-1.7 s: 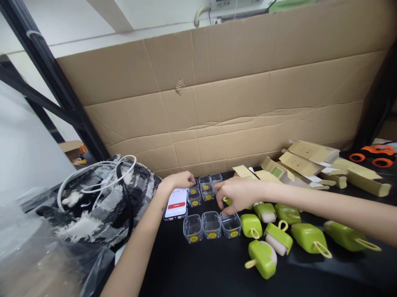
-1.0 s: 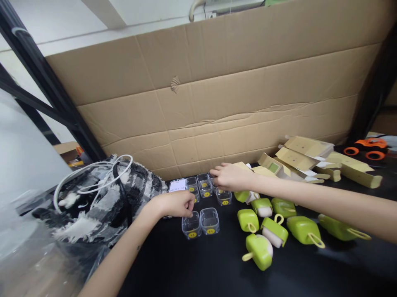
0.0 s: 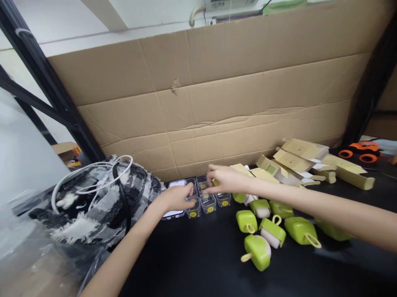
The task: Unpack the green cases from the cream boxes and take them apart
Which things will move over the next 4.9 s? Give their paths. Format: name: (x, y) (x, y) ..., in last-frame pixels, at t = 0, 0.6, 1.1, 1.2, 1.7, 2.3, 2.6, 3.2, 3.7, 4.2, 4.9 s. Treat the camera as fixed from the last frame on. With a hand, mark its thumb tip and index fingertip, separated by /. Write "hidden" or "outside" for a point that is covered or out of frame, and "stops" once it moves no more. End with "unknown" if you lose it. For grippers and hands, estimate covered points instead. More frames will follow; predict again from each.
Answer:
clear plastic cup with yellow sticker: hidden (247, 221) (210, 223) (188, 225) (192, 222) stops
green case shell: hidden (257, 206) (280, 191) (293, 185) (316, 184) (337, 175) (309, 189) (278, 190) (269, 204) (268, 218) (276, 196)
pale pink rounded insert: hidden (242, 219) (270, 205) (285, 198) (306, 196) (291, 202) (284, 204) (269, 210) (266, 226) (243, 219) (221, 213)
yellow loop strap: hidden (254, 197) hidden hidden hidden hidden hidden hidden (282, 213) (272, 217) (286, 199)
left hand: (196, 200)/(193, 195) (265, 232)/(251, 205) (214, 242)/(216, 212) (195, 238)/(195, 214) (193, 226)/(182, 206) (319, 205)/(310, 202) (314, 201)/(285, 197) (304, 208)/(285, 204) (296, 224)/(279, 232) unknown
right hand: (205, 190)/(209, 184) (254, 206)/(250, 200) (279, 183)/(278, 191) (292, 175)/(291, 183) (313, 177)/(313, 182) (317, 208)/(307, 190) (304, 221)/(281, 197) (297, 217)/(258, 182) (288, 236)/(248, 203) (289, 261)/(255, 226) (284, 224)/(270, 192)

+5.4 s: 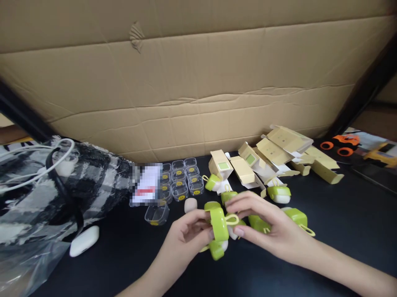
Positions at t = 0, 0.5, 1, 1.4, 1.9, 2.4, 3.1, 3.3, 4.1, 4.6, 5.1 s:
green case shell: (218, 224) (225, 246) (221, 250) (206, 265) (194, 277) (246, 236) (303, 192) (297, 192) stops
yellow loop strap: (232, 219) (236, 245) (220, 238) (207, 233) (204, 218) (148, 200) (199, 222) (207, 236) (320, 197) (310, 197) (310, 197)
green case shell: (216, 248) (216, 248) (216, 248) (216, 248) (216, 248) (216, 248) (216, 248) (216, 248) (207, 243) (211, 241) (217, 262)
pale pink rounded insert: (225, 245) (225, 245) (225, 245) (225, 245) (225, 245) (225, 245) (225, 245) (225, 245) (216, 245) (212, 258) (205, 275)
yellow loop strap: (204, 248) (204, 248) (204, 248) (204, 248) (204, 248) (204, 248) hidden hidden (197, 240) (201, 222) (219, 238)
left hand: (223, 230)/(220, 221) (221, 256)/(225, 246) (215, 254)/(224, 251) (205, 233)/(208, 237) (196, 220)/(198, 222) (147, 200)/(147, 199) (191, 222)/(194, 227) (202, 236)/(204, 238) (203, 261)/(209, 238) (206, 258)/(210, 230) (219, 285)/(224, 242)
right hand: (236, 233)/(227, 214) (231, 251)/(234, 248) (231, 280)/(216, 225) (273, 232)/(258, 233) outside unknown

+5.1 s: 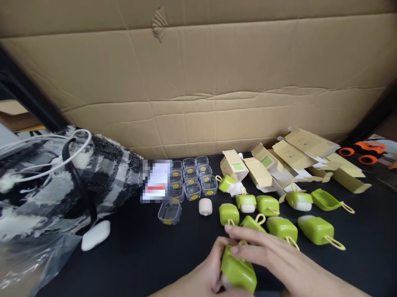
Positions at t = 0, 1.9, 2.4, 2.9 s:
green case shell: (239, 270) hidden (227, 252) (233, 253)
pale pink rounded insert: (228, 283) (191, 206) stops
yellow loop strap: (243, 244) hidden (243, 254) (245, 251)
left hand: outside/(245, 248) (187, 210)/(191, 200) (238, 245)/(234, 248) (246, 271)/(238, 251)

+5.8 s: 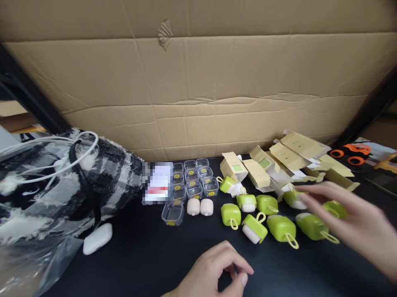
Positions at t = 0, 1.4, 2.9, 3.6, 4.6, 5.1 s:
green case shell: (231, 214) (235, 249) (292, 218) (250, 233) (230, 248) (267, 226)
off-white rounded insert: hidden (225, 253) (226, 210) (220, 202) stops
yellow loop strap: (234, 224) hidden (292, 216) hidden (240, 246) (214, 220)
left hand: (241, 278)/(253, 278) (249, 271)/(242, 234) (225, 223)/(232, 203) (236, 230)/(236, 235) (231, 250)/(230, 249) (214, 221)/(209, 230)

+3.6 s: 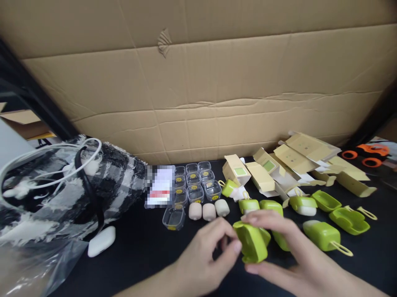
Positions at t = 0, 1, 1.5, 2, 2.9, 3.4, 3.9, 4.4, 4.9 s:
green case shell: (251, 242) (232, 256) (270, 235) (363, 191) (330, 197) stops
yellow loop strap: hidden (240, 253) (214, 226) (222, 233) (238, 259) (276, 247) (321, 234) (373, 218) (373, 218)
green case shell: (257, 231) (257, 231) (257, 231) (257, 231) (257, 231) (257, 231) (255, 239) (239, 261) (246, 282)
pale pink rounded insert: (252, 239) (252, 239) (252, 239) (252, 239) (252, 239) (252, 239) (250, 249) (237, 274) (240, 293)
left hand: (237, 237)/(237, 243) (233, 258)/(232, 257) (214, 227)/(210, 236) (224, 232)/(217, 238) (236, 264)/(235, 261) (244, 272)/(243, 241) (263, 265)/(249, 231) (260, 294)/(241, 251) outside/(255, 259)
right hand: (254, 260)/(252, 223) (243, 270)/(230, 242) (276, 245)/(272, 237) (366, 202)/(376, 202) (241, 272)/(234, 263) unknown

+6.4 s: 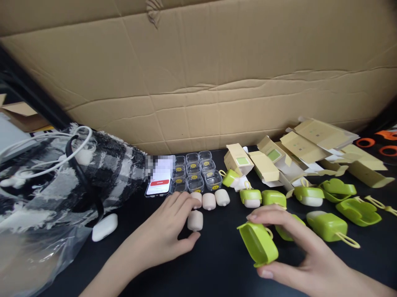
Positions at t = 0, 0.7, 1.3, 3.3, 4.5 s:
green case shell: (258, 243) (233, 248) (239, 271) (387, 184) (359, 190)
pale pink rounded insert: (195, 220) (203, 221) (203, 221) hidden hidden
yellow loop strap: (269, 233) (247, 246) (252, 278) (207, 244) (214, 246)
left hand: (193, 229)/(202, 215) (236, 257)/(236, 252) (234, 268)/(241, 265) (199, 243)/(210, 249) (211, 251)/(212, 244)
right hand: (259, 264)/(255, 222) (244, 251)/(246, 253) (243, 289)/(226, 249) (376, 184)/(395, 184) (226, 245)/(223, 248)

